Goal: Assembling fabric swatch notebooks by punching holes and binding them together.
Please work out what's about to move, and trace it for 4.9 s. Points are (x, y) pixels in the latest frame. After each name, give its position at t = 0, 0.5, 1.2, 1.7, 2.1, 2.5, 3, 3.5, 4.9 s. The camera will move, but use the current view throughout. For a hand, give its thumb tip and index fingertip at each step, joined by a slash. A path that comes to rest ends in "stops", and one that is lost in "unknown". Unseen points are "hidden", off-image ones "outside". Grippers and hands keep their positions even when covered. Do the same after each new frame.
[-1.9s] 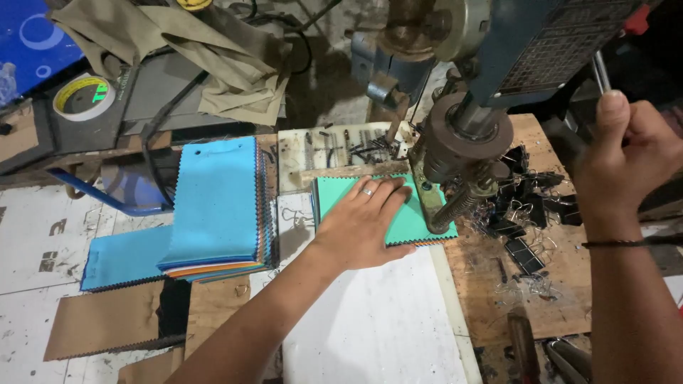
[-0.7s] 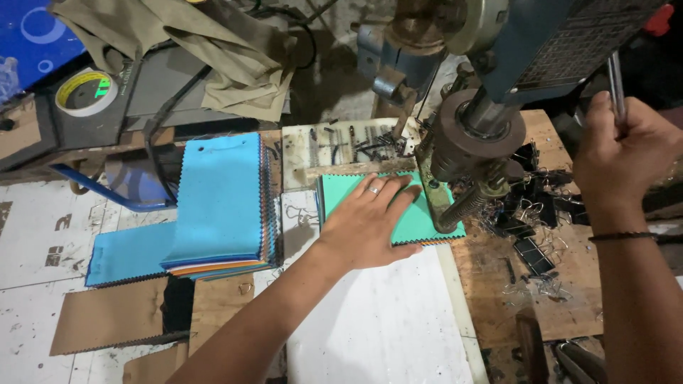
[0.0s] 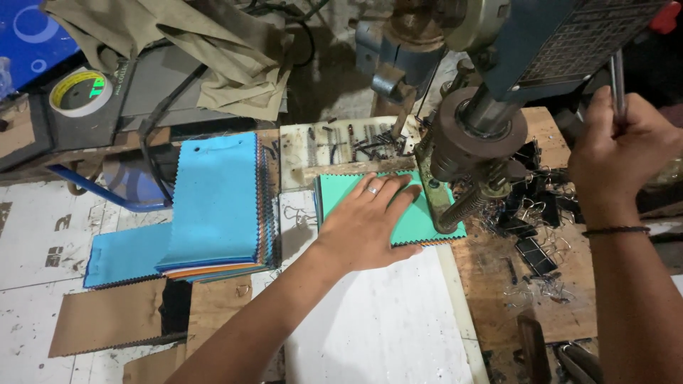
drill press lever with red knob: (618, 87) (615, 88) (611, 87) (609, 89) (605, 90) (603, 90) (601, 90) (598, 92) (595, 97)
right hand: (606, 84)/(604, 139) (604, 85)/(601, 140) (590, 87)/(595, 139) (588, 86)/(592, 137) (589, 83)/(592, 136) (585, 84)/(588, 134) (587, 85)/(587, 132) (583, 89)/(586, 132) (578, 90)/(575, 125)

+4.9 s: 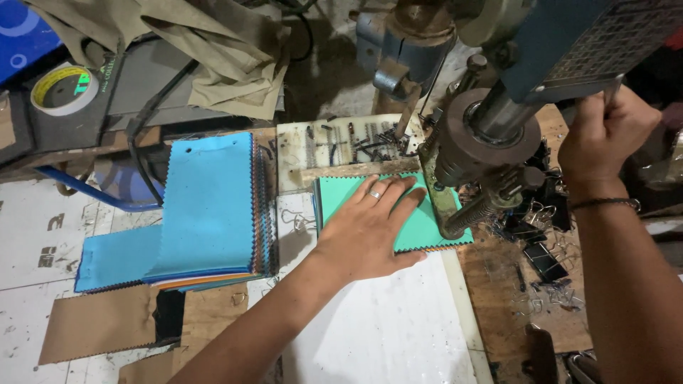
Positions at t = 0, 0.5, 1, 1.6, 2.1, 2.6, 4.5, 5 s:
drill press lever with red knob: (613, 96) (602, 99) (594, 100) hidden hidden hidden outside (645, 111)
left hand: (426, 254)/(421, 192) (426, 254)/(420, 192) (426, 254)/(420, 193) (422, 254)/(418, 196) (423, 259)/(417, 200) (432, 268)/(421, 197) (422, 258)/(425, 197) (383, 242)/(400, 214)
right hand: (594, 88)/(590, 126) (581, 93)/(597, 126) (576, 94)/(593, 120) (575, 91)/(600, 120) (590, 84)/(610, 114) (611, 79)/(613, 107) (668, 102)/(677, 137) unknown

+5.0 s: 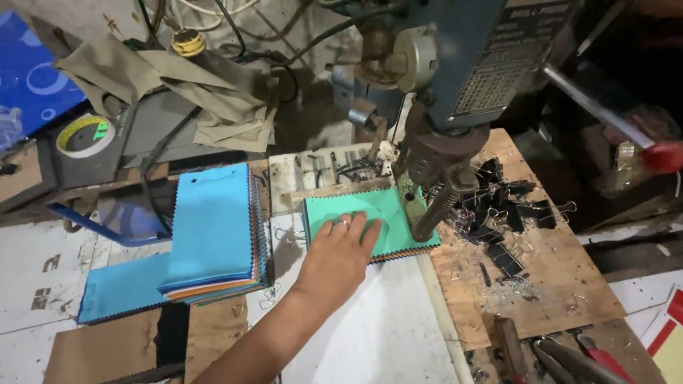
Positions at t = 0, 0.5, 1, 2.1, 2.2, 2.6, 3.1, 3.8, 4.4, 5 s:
green and blue fabric swatch stack: (371, 223) (370, 225) (379, 345) outside outside outside outside outside outside outside
dark-handled screwdriver: (513, 357) (513, 357) (515, 375) (495, 363) (489, 367) outside outside hidden hidden outside
black binder clip: (293, 236) (292, 236) (294, 382) hidden hidden hidden hidden hidden hidden hidden
left hand: (361, 250)/(374, 224) (361, 245)/(371, 228) (393, 365)/(387, 359) (429, 350)/(393, 329) (430, 353)/(385, 351) (436, 361)/(394, 344) (434, 362)/(418, 316) (429, 363)/(420, 323) (426, 362)/(419, 323) outside/(342, 370)

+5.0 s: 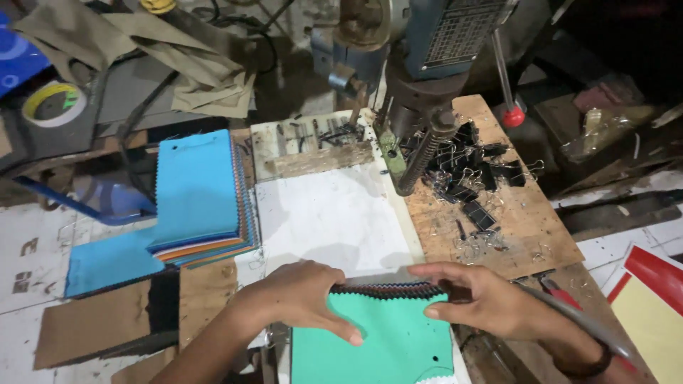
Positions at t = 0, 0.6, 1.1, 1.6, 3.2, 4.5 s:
green and blue fabric swatch stack: (374, 341) (352, 278) (363, 318) (367, 310) (373, 314) (389, 304)
left hand: (362, 340)/(330, 307) (308, 349)/(331, 330) (343, 379)/(326, 323) outside/(316, 334) (373, 378)/(347, 316) (339, 333)/(326, 312)
right hand: (428, 311)/(407, 271) (423, 291)/(425, 260) (429, 306)/(421, 281) (416, 345)/(416, 303) unknown

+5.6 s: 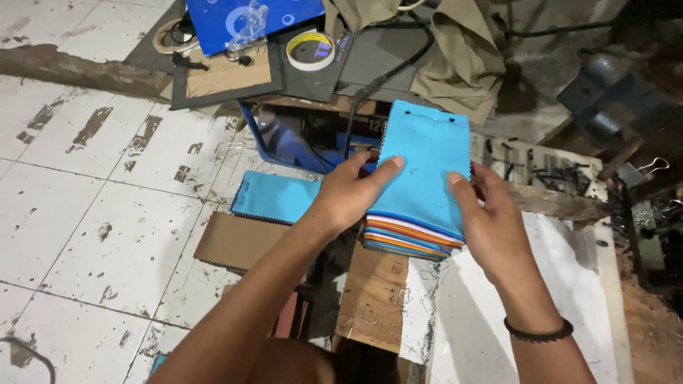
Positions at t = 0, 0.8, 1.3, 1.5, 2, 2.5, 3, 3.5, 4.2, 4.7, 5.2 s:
brown fabric swatch stack: (240, 243) (240, 243) (240, 243) (240, 243) (240, 243) (238, 242) (233, 237) (201, 233) (267, 309) outside outside
left hand: (400, 156)/(378, 159) (371, 168)/(363, 159) (228, 212)/(218, 204) (236, 206)/(226, 196) (246, 186)/(238, 191) (222, 247)/(208, 235) (214, 250)/(203, 233) (222, 266)/(261, 271) (216, 293)/(241, 280) unknown
right hand: (447, 170)/(465, 167) (472, 195)/(481, 179) (268, 237)/(268, 216) (268, 208)/(269, 194) (289, 205)/(283, 195) (260, 247)/(291, 243) (248, 240)/(280, 234) (243, 229)/(261, 207) (334, 302)/(351, 244) (584, 353)/(554, 310) outside

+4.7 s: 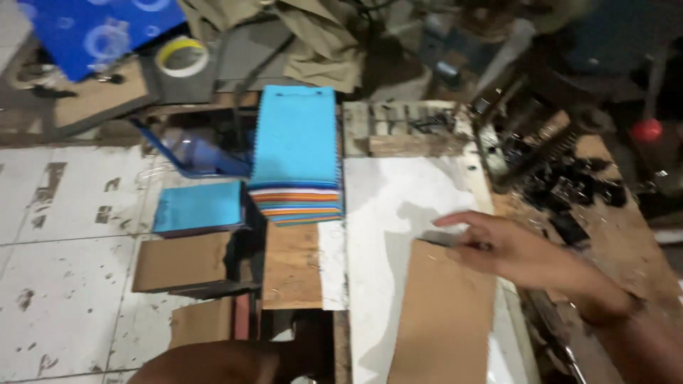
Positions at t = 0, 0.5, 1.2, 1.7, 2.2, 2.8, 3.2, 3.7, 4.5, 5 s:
brown fabric swatch stack: (446, 318) (454, 289) (450, 301) (458, 298) (466, 296) (449, 277) (451, 273) (453, 274) (451, 274) (466, 277)
grey stapler: hidden (640, 352) (640, 352) (640, 352) (633, 341) (435, 278) (433, 277) (432, 275) (429, 274) (423, 264)
right hand: (453, 253)/(433, 229) (508, 362)/(496, 333) outside/(482, 362) unknown

